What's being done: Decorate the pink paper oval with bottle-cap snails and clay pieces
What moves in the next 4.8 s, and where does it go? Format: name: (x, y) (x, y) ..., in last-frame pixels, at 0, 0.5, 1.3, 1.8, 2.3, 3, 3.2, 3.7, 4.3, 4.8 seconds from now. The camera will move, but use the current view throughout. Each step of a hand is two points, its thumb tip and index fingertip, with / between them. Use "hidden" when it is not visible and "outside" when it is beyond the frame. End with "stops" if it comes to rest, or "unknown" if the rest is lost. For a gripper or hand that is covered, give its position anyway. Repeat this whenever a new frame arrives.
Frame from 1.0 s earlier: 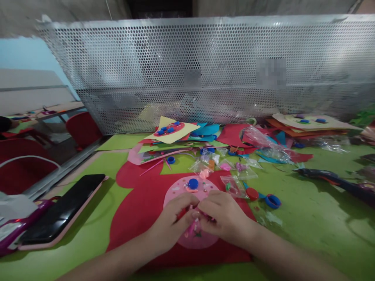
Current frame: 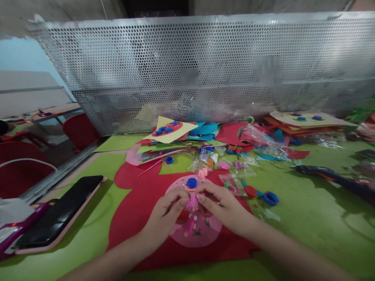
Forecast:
small pink clay lump: (193, 201) (195, 201) (193, 205) (195, 208) (173, 177) (173, 199) (178, 205) (175, 206) stops
red bottle-cap snail with magenta clay body: (191, 223) (191, 223) (191, 223) (191, 223) (191, 223) (193, 204) stops
left hand: (189, 197)/(187, 208) (191, 201)/(187, 209) (190, 204)/(193, 204) (200, 217)/(193, 222) (176, 178)/(174, 190) (187, 206)/(184, 204) (189, 213)/(187, 213) (176, 203)/(178, 207) (184, 212)/(185, 206) (187, 211)/(184, 209)
right hand: (197, 196)/(198, 201) (198, 195)/(201, 202) (195, 204)/(194, 210) (194, 205)/(198, 211) (195, 232)/(197, 216) (198, 203)/(197, 203) (199, 202)/(196, 202) (192, 213)/(193, 204) (195, 199)/(193, 203) (194, 197)/(189, 199)

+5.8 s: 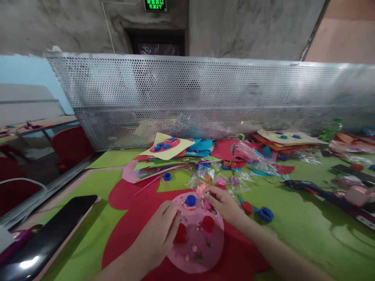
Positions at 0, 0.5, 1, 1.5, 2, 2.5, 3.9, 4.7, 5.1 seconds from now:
small pink clay lump: (180, 218) (173, 199) (168, 191) (168, 192) (165, 192) (170, 194) (167, 189) (172, 195) (167, 193)
left hand: (179, 215)/(182, 223) (171, 202)/(176, 205) (169, 193)/(170, 194) (168, 192)/(169, 202) (167, 193)/(168, 182) (169, 196)/(175, 187) (170, 187)/(172, 197) (173, 192)/(173, 201) (175, 192)/(175, 200)
right hand: (202, 193)/(204, 199) (213, 191)/(211, 188) (206, 192)/(213, 196) (210, 186)/(213, 189) (213, 184)/(216, 184) (212, 189)/(216, 189) (212, 190)/(214, 192) (222, 202)/(223, 199) (301, 144)/(294, 143)

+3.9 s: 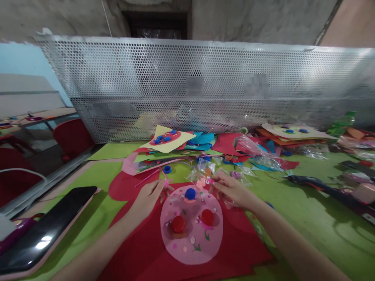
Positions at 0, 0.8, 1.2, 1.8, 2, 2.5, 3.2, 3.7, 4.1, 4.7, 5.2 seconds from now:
small pink clay lump: (166, 182) (171, 188) (166, 186) (172, 184) (174, 189) (188, 211) (219, 175) hidden hidden hidden hidden
left hand: (168, 180)/(171, 190) (171, 185)/(172, 194) (174, 185)/(174, 193) (175, 189)/(175, 190) (176, 193)/(177, 188) (181, 213)/(191, 209) (174, 200)/(185, 190) (172, 200)/(181, 196) (173, 201)/(182, 193) (179, 215)/(188, 207) (181, 230)/(188, 209)
right hand: (212, 184)/(214, 186) (222, 196)/(223, 193) (310, 138)/(302, 137) (213, 177)/(210, 172) (202, 191)/(197, 186) (191, 212)/(186, 201) (214, 179)/(219, 184) (245, 165)/(246, 163) (251, 161)/(253, 157) (244, 168)/(243, 165) (244, 168)/(243, 165)

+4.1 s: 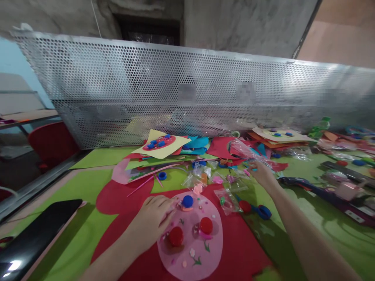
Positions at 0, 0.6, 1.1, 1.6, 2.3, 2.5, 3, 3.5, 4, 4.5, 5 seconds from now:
small clear bag with green clay: (226, 201) (226, 201) (226, 201) (226, 201) (226, 201) (226, 201) (224, 198) (196, 213) (190, 217) (188, 219) (185, 221)
left hand: (170, 211)/(179, 201) (177, 226)/(185, 216) (179, 243)/(186, 219) (179, 238)/(187, 216) (161, 233)/(187, 203) (160, 232)/(187, 201) (160, 231)/(186, 202) (173, 215)/(182, 208) (175, 220)/(184, 215) (181, 218)/(172, 183) (180, 218)/(170, 179)
right hand: (245, 164)/(246, 160) (239, 172)/(238, 168) (239, 172)/(238, 169) (239, 173)/(238, 170) (239, 174)/(239, 172) (239, 173)/(239, 171) (217, 203)/(227, 197) (200, 220)/(195, 200) (195, 225)/(191, 204) (189, 228)/(185, 206) (185, 230)/(181, 208)

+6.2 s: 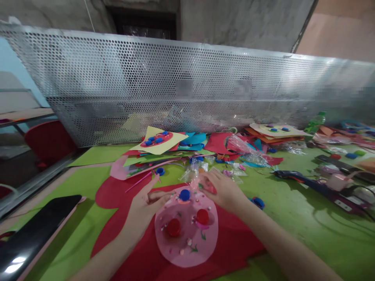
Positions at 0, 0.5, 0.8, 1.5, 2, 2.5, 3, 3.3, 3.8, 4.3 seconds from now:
small clear bag with green clay: (200, 186) (222, 176) (220, 180) hidden hidden hidden hidden hidden hidden hidden
left hand: (171, 193)/(156, 175) (173, 196)/(155, 174) (176, 198)/(157, 177) (179, 205)/(151, 173) (188, 198)/(155, 168) (188, 191)/(172, 178) (190, 199)/(164, 176) (189, 192)/(175, 177) (192, 201)/(168, 179) (190, 193)/(176, 180)
right hand: (201, 190)/(200, 178) (221, 176)/(221, 167) (210, 178)/(210, 167) (209, 177)/(208, 168) (198, 192)/(196, 182) (201, 188)/(192, 188) (199, 196)/(192, 194) (199, 197)/(190, 195) stops

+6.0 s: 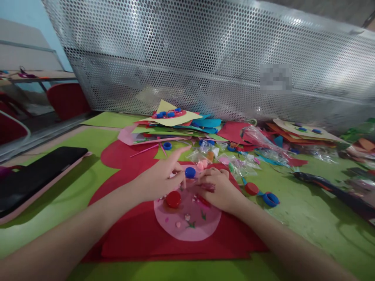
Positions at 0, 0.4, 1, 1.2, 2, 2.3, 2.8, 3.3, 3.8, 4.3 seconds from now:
small clear bag with green clay: (234, 169) (234, 169) hidden hidden (235, 162) (216, 157) (204, 178) (201, 181) (202, 182) (204, 184)
right hand: (199, 189)/(194, 189) (208, 192)/(200, 193) (222, 171)/(209, 172) (223, 170)/(209, 169) (232, 161)/(234, 160) (219, 166)/(217, 154) (207, 184)/(199, 168) (205, 188)/(195, 173) (204, 190)/(197, 174) (206, 189)/(199, 172)

